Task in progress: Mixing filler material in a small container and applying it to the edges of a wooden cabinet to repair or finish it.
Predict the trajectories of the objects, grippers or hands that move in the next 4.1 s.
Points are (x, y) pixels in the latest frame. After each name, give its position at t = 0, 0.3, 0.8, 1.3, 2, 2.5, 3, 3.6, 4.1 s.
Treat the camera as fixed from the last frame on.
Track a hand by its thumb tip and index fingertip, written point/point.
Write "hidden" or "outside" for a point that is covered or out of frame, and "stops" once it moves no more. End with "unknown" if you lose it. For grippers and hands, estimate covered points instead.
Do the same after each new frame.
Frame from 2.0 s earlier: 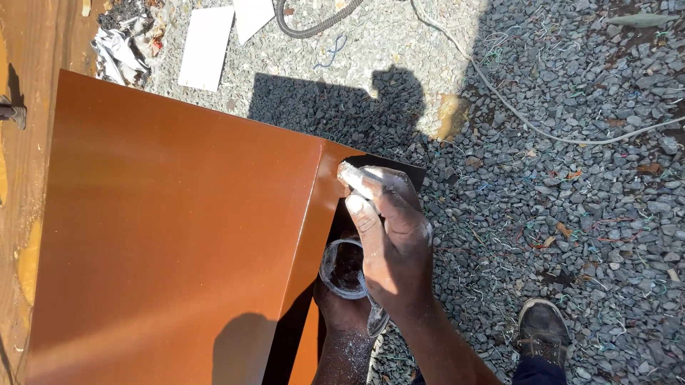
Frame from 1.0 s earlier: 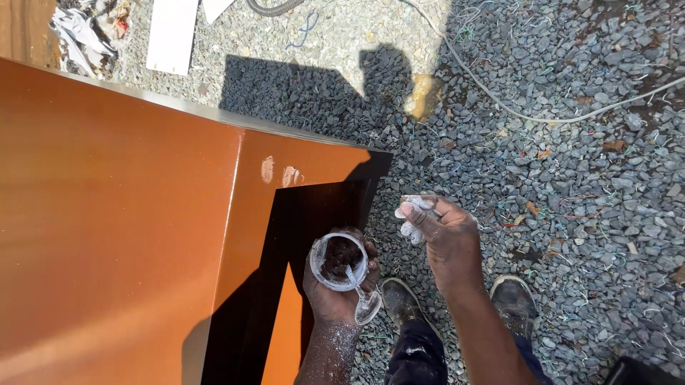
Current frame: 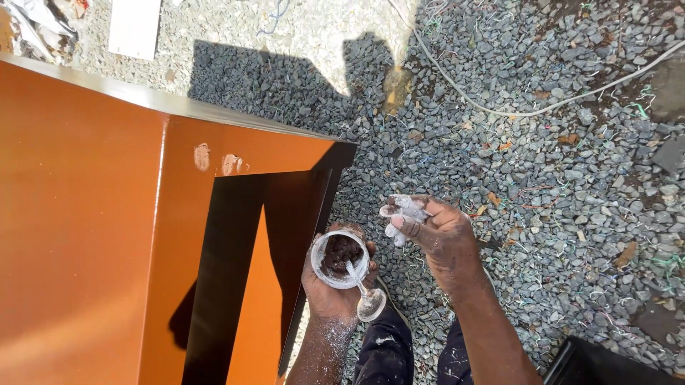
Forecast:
small clear plastic container of brown filler: (340, 259) (326, 263) (282, 265) (265, 268) (280, 278) (374, 286) (376, 275) (301, 255) (273, 248)
left hand: (317, 242)/(339, 228) (303, 244)/(327, 233) (259, 252)/(289, 234) (242, 257)/(277, 239) (255, 258)/(286, 244) (348, 269)/(366, 266) (350, 259)/(369, 251) (279, 244)/(303, 232) (256, 237)/(279, 228)
right hand: (395, 221)/(392, 206) (380, 224)/(381, 214) (281, 206)/(277, 191) (268, 183)/(258, 175) (317, 229)/(331, 209) (400, 293)/(414, 272) (431, 281)/(435, 264) (303, 227)/(316, 212) (281, 157)/(285, 136)

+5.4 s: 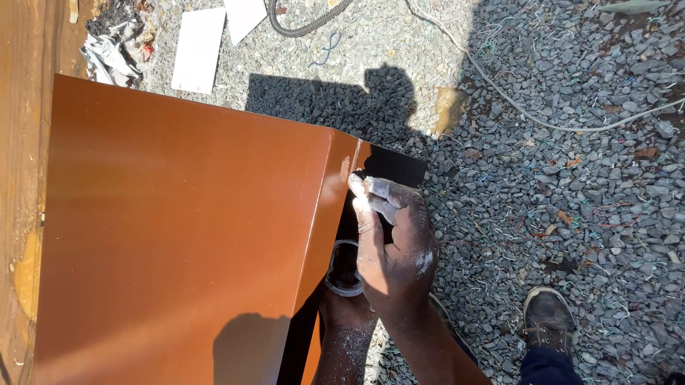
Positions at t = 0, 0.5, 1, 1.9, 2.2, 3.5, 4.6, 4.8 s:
small clear plastic container of brown filler: (344, 268) (364, 280) (438, 338) (464, 365) (466, 361) outside outside outside
left hand: (338, 258)/(358, 240) (367, 274)/(391, 255) (414, 325)/(443, 308) (443, 347)/(474, 337) (447, 341)/(472, 341) outside outside outside
right hand: (373, 207)/(376, 194) (413, 279)/(429, 243) (518, 334)/(526, 288) (565, 375)/(560, 322) (547, 360)/(550, 316) outside outside outside

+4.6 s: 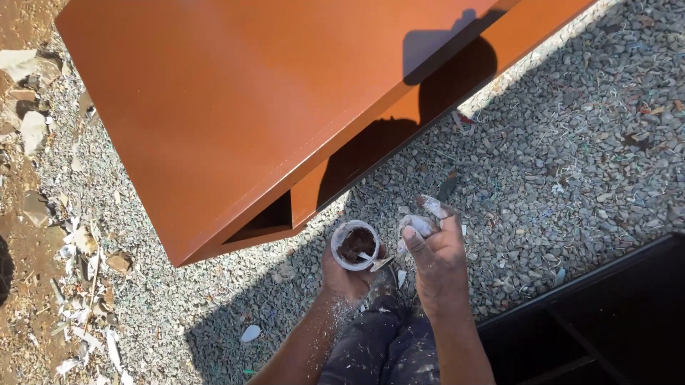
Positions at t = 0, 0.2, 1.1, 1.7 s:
small clear plastic container of brown filler: (355, 245) (371, 265) (316, 296) (230, 291)
left hand: (344, 228)/(361, 236) (361, 248)/(378, 255) (302, 276)/(318, 285) (232, 291)/(247, 289)
right hand: (406, 226)/(425, 202) (410, 244)/(430, 220) (352, 285)/(371, 262) (266, 288)/(297, 271)

